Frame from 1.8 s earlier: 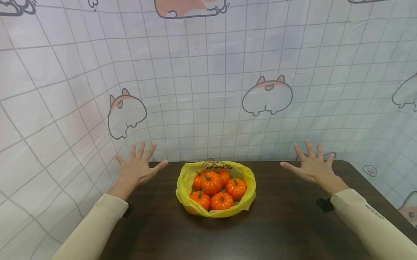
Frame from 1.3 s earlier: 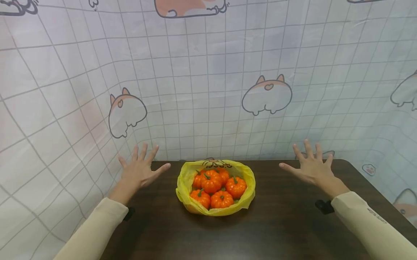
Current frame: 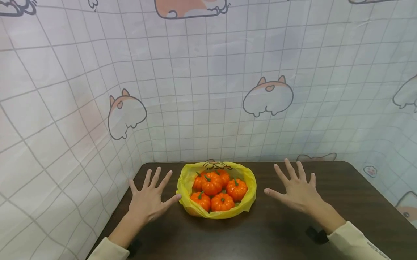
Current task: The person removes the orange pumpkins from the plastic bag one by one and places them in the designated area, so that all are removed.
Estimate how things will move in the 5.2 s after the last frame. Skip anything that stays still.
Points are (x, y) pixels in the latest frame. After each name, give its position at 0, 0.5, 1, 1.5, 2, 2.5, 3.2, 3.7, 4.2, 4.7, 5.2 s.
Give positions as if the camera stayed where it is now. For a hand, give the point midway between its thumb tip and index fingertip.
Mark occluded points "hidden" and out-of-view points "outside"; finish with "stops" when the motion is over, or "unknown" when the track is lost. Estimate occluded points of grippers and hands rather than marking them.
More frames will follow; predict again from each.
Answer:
small orange pumpkin: (212, 184) (212, 184) (212, 184) (212, 184) (212, 184) (212, 184) (212, 184) (214, 183) (216, 178) (220, 174) (225, 170)
left hand: (176, 180) (183, 177) (179, 167) (178, 164) (181, 170) (183, 171) (185, 176) stops
right hand: (267, 174) (250, 178) (233, 177) (222, 175) (215, 174) (213, 178) (213, 180) (214, 179) (216, 174) (221, 169) (226, 168)

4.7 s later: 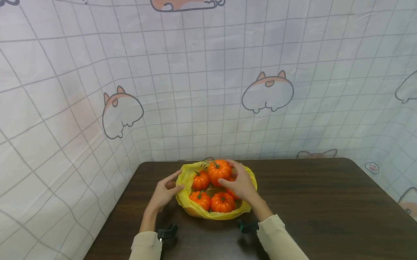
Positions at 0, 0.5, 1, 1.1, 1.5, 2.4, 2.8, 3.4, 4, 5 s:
small orange pumpkin: (220, 173) (224, 169) (234, 165) (237, 163) (246, 159) (260, 159) (264, 163) (266, 170) stops
right hand: (220, 168) (225, 166) (235, 162) (238, 161) (247, 157) (260, 156) (263, 159) (265, 168) stops

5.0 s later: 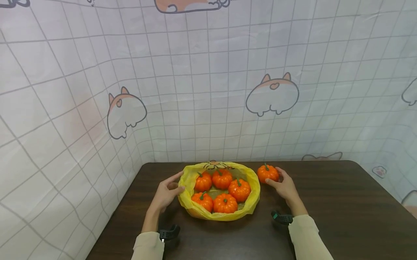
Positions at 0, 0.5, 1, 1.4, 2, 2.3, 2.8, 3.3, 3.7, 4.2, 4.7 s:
right hand: (268, 171) (268, 171) (268, 171) (272, 167) (257, 160) (248, 162) (238, 172) (237, 177) (237, 181) stops

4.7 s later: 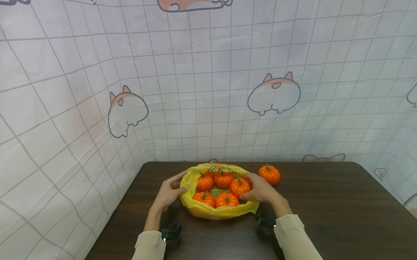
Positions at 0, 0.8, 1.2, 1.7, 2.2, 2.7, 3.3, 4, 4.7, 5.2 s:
small orange pumpkin: (241, 188) (241, 183) (242, 179) (246, 176) (253, 173) (262, 169) (275, 166) (289, 166) (293, 168) (295, 173)
right hand: (238, 183) (237, 177) (239, 175) (242, 173) (251, 170) (259, 164) (271, 161) (284, 160) (289, 164) (290, 169)

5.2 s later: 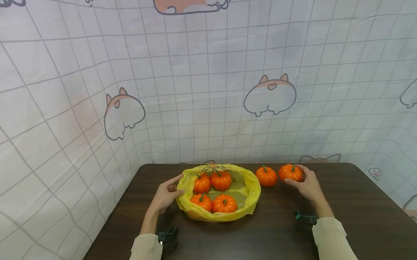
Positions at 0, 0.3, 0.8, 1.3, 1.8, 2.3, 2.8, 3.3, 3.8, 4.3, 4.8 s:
right hand: (287, 170) (287, 173) (286, 173) (287, 174) (286, 174) (286, 173) (287, 169) (273, 159) (242, 171) (226, 191) (226, 198)

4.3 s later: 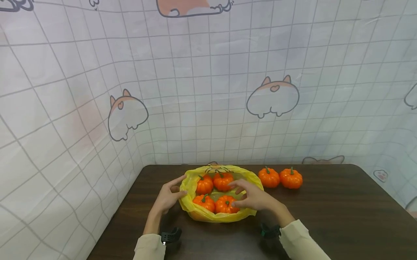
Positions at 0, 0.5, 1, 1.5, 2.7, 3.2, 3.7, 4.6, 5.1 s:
small orange pumpkin: (227, 206) (227, 206) (227, 206) (227, 205) (232, 195) (237, 190) (243, 184) (254, 176) (262, 173)
right hand: (228, 192) (228, 199) (228, 200) (228, 199) (231, 189) (237, 184) (242, 178) (254, 171) (261, 169)

